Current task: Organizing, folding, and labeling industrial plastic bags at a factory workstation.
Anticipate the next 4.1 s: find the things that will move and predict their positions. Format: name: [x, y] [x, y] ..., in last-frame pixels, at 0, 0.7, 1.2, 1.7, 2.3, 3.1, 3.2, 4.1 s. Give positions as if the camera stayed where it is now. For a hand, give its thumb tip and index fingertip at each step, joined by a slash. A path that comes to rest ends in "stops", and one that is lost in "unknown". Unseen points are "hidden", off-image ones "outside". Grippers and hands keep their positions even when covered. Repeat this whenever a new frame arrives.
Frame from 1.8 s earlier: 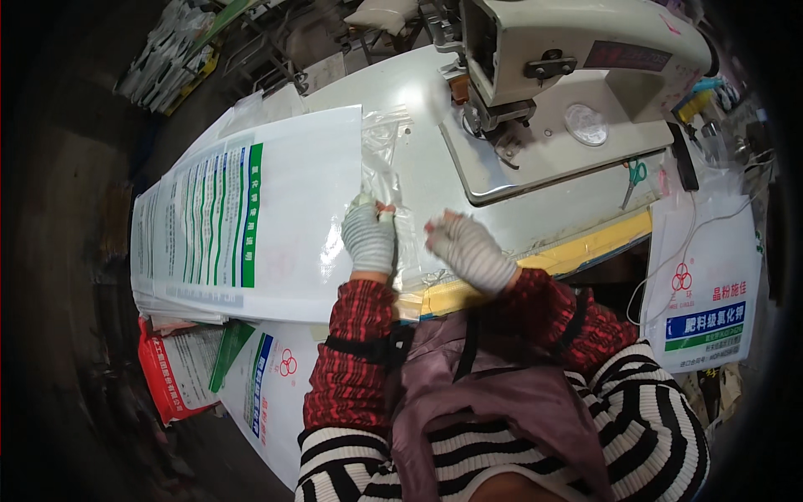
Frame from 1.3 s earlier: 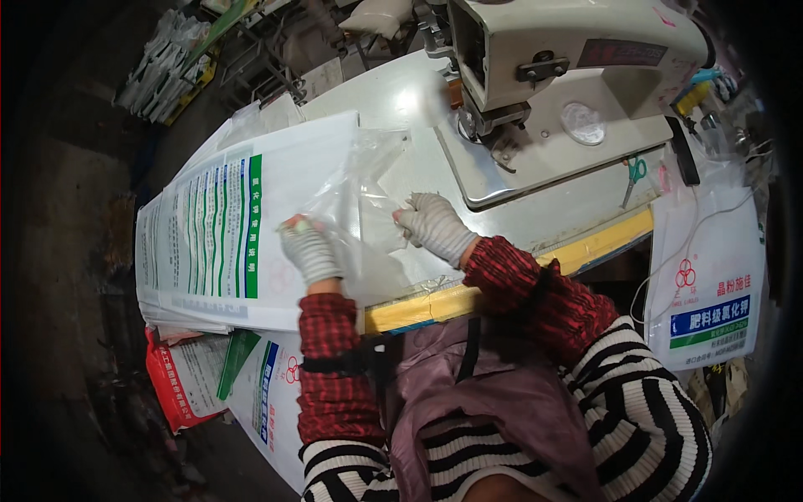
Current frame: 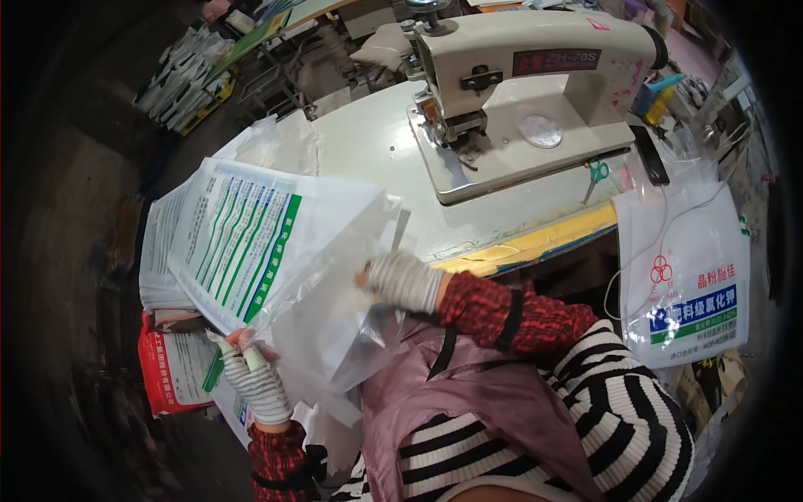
white printed plastic bag with clear liner: [276, 257] [274, 276] [274, 281] [283, 275] [288, 227] [321, 171] [330, 168] [345, 190]
left hand: [244, 337]/[251, 335] [298, 391]/[281, 372] [278, 388]/[270, 378] [217, 395]/[219, 387] [174, 159]/[189, 155] [404, 154]/[394, 155] [391, 172]/[385, 172] [485, 302]/[489, 292]
right hand: [374, 257]/[372, 257] [346, 231]/[343, 230] [406, 293]/[399, 292] [406, 289]/[400, 288] [431, 301]/[430, 295] [488, 244]/[473, 215] [473, 207]/[461, 188] [465, 208]/[462, 193]

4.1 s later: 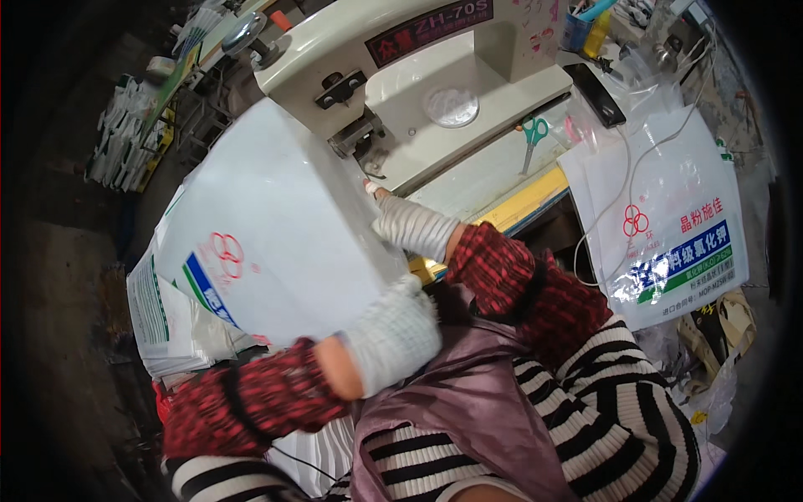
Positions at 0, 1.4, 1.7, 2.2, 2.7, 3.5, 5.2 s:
white printed plastic bag with clear liner: [263, 238] [241, 249] [234, 251] [233, 257] [232, 275] [239, 266] [173, 230]
left hand: [408, 330]/[411, 318] [405, 316]/[407, 306] [390, 322]/[383, 312] [320, 227]/[318, 208] [330, 273]/[328, 237] [368, 259]/[369, 253] [309, 274]/[294, 250]
right hand: [369, 226]/[365, 208] [377, 254]/[373, 229] [360, 223]/[350, 194] [373, 278]/[373, 259] [371, 286]/[374, 283] [379, 256]/[376, 257] [257, 176]/[257, 169]

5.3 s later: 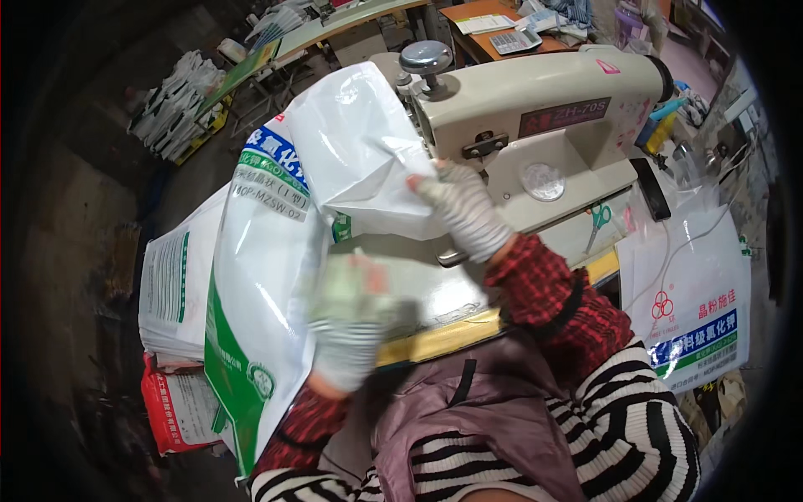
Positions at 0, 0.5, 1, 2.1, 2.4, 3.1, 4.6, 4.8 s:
white printed plastic bag with clear liner: [279, 207] [244, 242] [280, 306] [248, 368] [284, 326] [291, 334] [283, 445] [286, 439]
left hand: [382, 300]/[378, 272] [86, 330]/[73, 313] [237, 383]/[258, 367] [357, 428]/[365, 420] [346, 434]/[344, 427] [340, 448]/[346, 442] outside [352, 498]/[349, 499]
right hand: [415, 183]/[407, 178] [490, 228]/[483, 207] [399, 456]/[388, 429] [359, 316]/[352, 300] [408, 297]/[399, 291] [413, 298]/[419, 275] [338, 389]/[346, 381] [350, 381]/[363, 381]

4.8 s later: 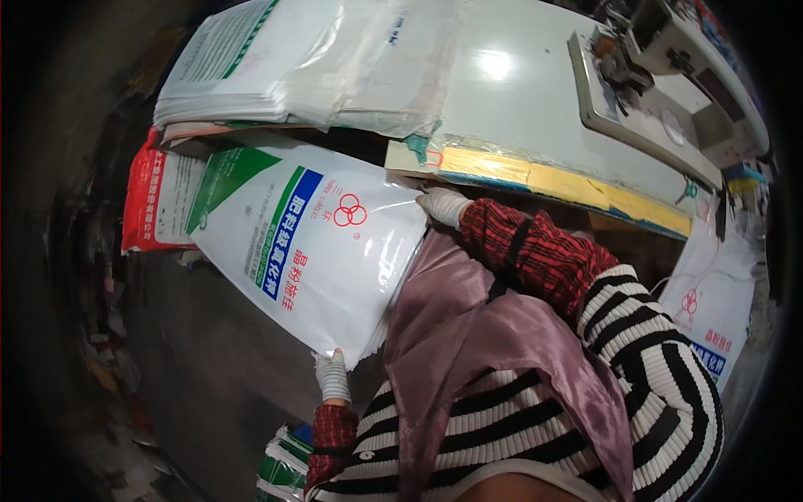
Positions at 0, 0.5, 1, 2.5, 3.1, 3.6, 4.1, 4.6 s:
white printed plastic bag with clear liner: [307, 238] [309, 214] stops
wooden plank: hidden [601, 301] [601, 301] [677, 83] [307, 249] [398, 243] [393, 253] [393, 253]
left hand: [336, 343]/[331, 342] [423, 276]/[430, 290] [419, 265]/[420, 281] [647, 136]/[621, 95] [274, 223]/[268, 226] [381, 232]/[368, 242] [333, 159]/[302, 146] [302, 114]/[288, 86]
right hand: [424, 198]/[432, 207] [502, 226]/[496, 225] [615, 294]/[621, 300] unknown

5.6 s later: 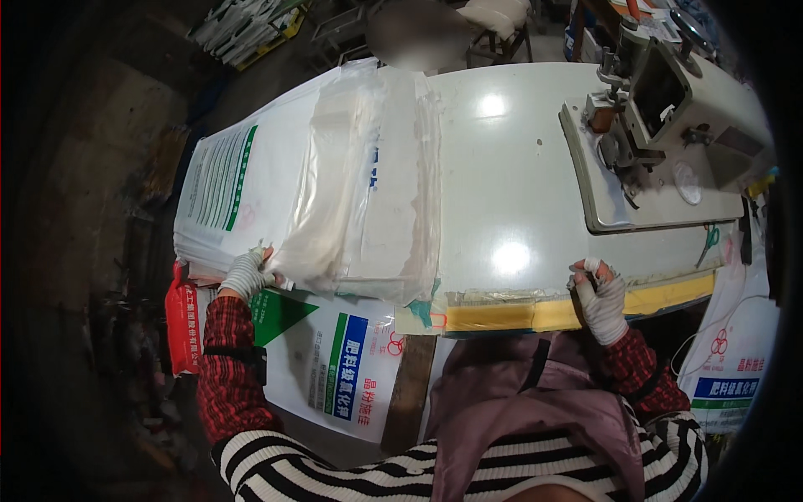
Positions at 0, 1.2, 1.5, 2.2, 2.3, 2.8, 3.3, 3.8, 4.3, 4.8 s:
stack of white bags with clear liners: [263, 182] [387, 196] [383, 193] [343, 187] [344, 181] [342, 200] [333, 204] [340, 214] [344, 207] [359, 208]
left hand: [275, 277]/[267, 248] [441, 320]/[432, 307] [469, 289]/[455, 268] [379, 219]/[384, 196] [358, 209]/[356, 193] [470, 239]/[460, 235] [330, 213]/[334, 217] [353, 258]/[348, 253] [348, 256]/[343, 240] [374, 256]/[356, 236]
right hand: [579, 274]/[577, 269] [570, 233]/[520, 248] [505, 298]/[508, 279] [472, 154]/[476, 156] [452, 164]/[459, 165] [430, 182]/[429, 179] [391, 216]/[395, 159] [447, 220]/[448, 181] [448, 214]/[449, 184] [451, 228]/[453, 196]

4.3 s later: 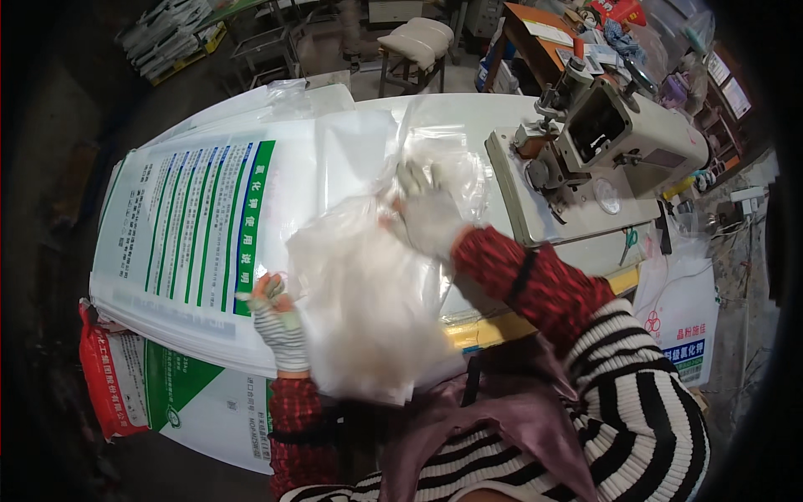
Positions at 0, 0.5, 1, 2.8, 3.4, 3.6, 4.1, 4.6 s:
stack of white bags with clear liners: [263, 238] [279, 240] [284, 239] [305, 286] [295, 269] stops
white printed plastic bag with clear liner: hidden hidden hidden [301, 261] [282, 242] [277, 240] [289, 271] [284, 254]
left hand: [278, 293]/[269, 276] [308, 291]/[284, 270] [279, 298]/[275, 286] [363, 368]/[360, 354] [236, 352]/[240, 358] [235, 338]/[237, 348] [281, 383]/[281, 379] [121, 402]/[124, 388]
right hand: [380, 242]/[377, 211] [381, 256]/[380, 224] [385, 295]/[386, 258] [629, 209]/[627, 206] [633, 209]/[633, 207] [629, 217]/[633, 215] [646, 212]/[642, 218] [668, 224]/[661, 224]

